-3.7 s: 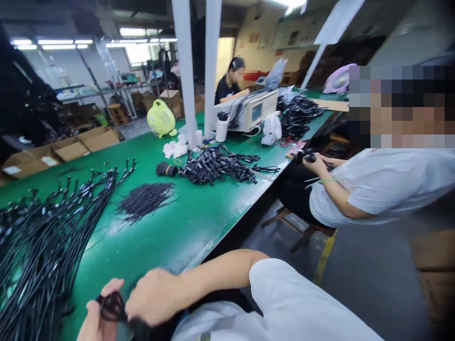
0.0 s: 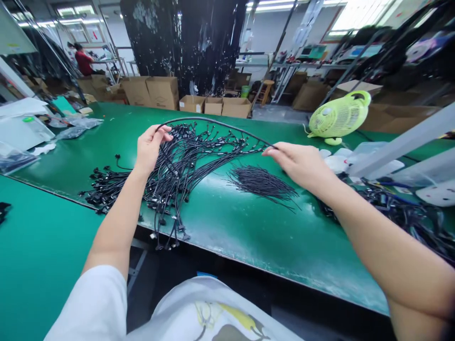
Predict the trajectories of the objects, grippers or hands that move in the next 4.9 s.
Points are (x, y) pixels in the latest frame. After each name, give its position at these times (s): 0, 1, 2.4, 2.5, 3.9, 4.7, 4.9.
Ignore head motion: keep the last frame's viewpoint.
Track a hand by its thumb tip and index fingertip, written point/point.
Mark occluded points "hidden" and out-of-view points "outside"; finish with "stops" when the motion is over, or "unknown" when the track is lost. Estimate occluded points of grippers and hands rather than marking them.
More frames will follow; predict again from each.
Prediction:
black cable: (210, 120) (232, 196) (239, 219) (239, 219) (240, 236) (258, 237) (262, 244)
left hand: (168, 136)/(173, 138) (208, 193)/(210, 193) (235, 224)/(236, 242) (233, 222)/(233, 241) (238, 233)/(249, 255) (256, 244)/(254, 255) (258, 244)/(259, 258)

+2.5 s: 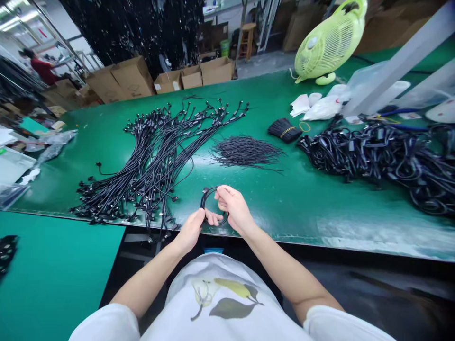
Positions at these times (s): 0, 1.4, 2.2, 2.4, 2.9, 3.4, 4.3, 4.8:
black cable: (212, 201) (214, 218) (228, 215) (233, 222) (225, 231) (223, 225) (219, 189) (211, 212)
left hand: (203, 206)/(210, 223) (211, 216)/(228, 233) (229, 223)/(229, 233) (232, 221)/(236, 235) (224, 232)/(219, 239) (224, 223)/(220, 236) (216, 194)/(221, 193) (213, 213)/(220, 217)
right hand: (217, 187)/(218, 199) (217, 190)/(212, 197) (229, 185)/(223, 198) (236, 185)/(234, 192) (226, 233)/(230, 236) (226, 227)/(229, 228) (224, 201)/(221, 203) (216, 215)/(217, 215)

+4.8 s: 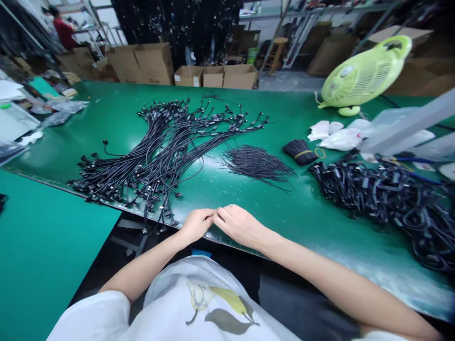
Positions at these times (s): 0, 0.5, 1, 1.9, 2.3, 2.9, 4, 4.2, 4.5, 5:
black cable: (214, 217) (215, 219) (217, 210) (213, 210) (204, 214) (222, 208) (449, 213) hidden hidden hidden
black cable: hidden hidden hidden hidden hidden hidden hidden hidden (194, 169) (164, 157)
left hand: (215, 217)/(221, 223) (216, 221)/(220, 225) (217, 214)/(225, 215) (210, 199)/(222, 211) (202, 193)/(223, 214) (226, 216)/(231, 206) (174, 191)/(173, 183) (180, 184)/(179, 178) (192, 183)/(193, 192) (137, 197)/(147, 196)
right hand: (219, 221)/(219, 221) (224, 223)/(224, 225) (224, 211)/(224, 216) (220, 202)/(221, 214) (210, 217)/(210, 224) (226, 209)/(227, 220) (436, 208)/(407, 220) (334, 184)/(322, 188) (213, 179)/(207, 167) (188, 140)/(190, 142)

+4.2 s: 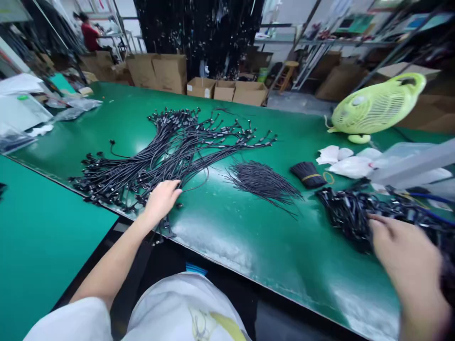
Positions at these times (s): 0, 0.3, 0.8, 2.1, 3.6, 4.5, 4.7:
black cable: hidden (200, 181) (171, 165) (178, 195) (218, 254) (230, 252) (231, 246)
left hand: (183, 193)/(183, 186) (197, 195)/(197, 204) (138, 204)/(149, 204) (124, 197)/(139, 189) (210, 267)/(211, 274) (231, 252)/(230, 266) (227, 250)/(223, 260)
right hand: (348, 215)/(334, 217) (218, 193)/(214, 179) (197, 149)/(198, 151) unknown

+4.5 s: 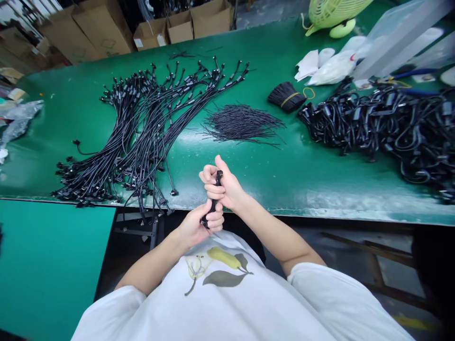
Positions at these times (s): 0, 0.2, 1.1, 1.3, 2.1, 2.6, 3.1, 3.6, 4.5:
black cable: (214, 200) (214, 195) (208, 187) (205, 183) (218, 172) (204, 192) (212, 181) (202, 174) (204, 193)
left hand: (215, 200)/(218, 211) (213, 199)/(214, 209) (207, 191)/(207, 200) (204, 187)/(206, 193) (213, 184)/(217, 178) (206, 194)/(212, 183) (206, 188)/(210, 177) (201, 176)/(206, 177) (192, 188)/(203, 186)
right hand: (215, 154)/(209, 179) (220, 175)/(213, 179) (255, 145)/(250, 151) (283, 117)/(278, 122) (216, 192)/(210, 190) (211, 194)/(211, 194) (207, 190)/(210, 193) (205, 180)/(207, 185) (206, 189)/(204, 194)

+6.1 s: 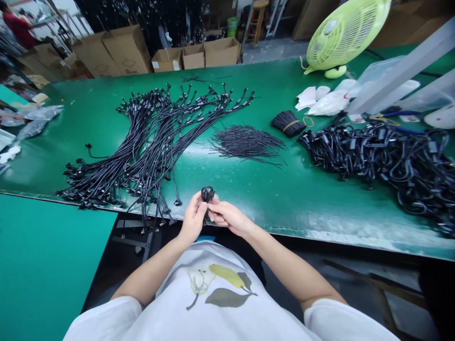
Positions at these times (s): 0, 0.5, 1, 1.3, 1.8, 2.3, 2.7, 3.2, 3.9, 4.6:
black cable: (207, 201) (222, 205) (237, 198) (252, 192) outside hidden hidden hidden hidden hidden
black cable: hidden hidden hidden hidden hidden hidden (165, 178) (159, 152) (188, 191) (178, 171)
left hand: (206, 200)/(207, 192) (224, 205)/(231, 214) (239, 198)/(238, 211) (251, 209)/(247, 211) (227, 210)/(231, 209) (165, 182)/(167, 182) (139, 214)/(146, 207) (109, 189)/(122, 182) (177, 197)/(189, 195) (139, 185)/(149, 185)
right hand: (208, 202)/(216, 218) (226, 181)/(221, 190) (241, 181)/(236, 181) (256, 196)/(249, 186) (452, 140)/(440, 149) unknown

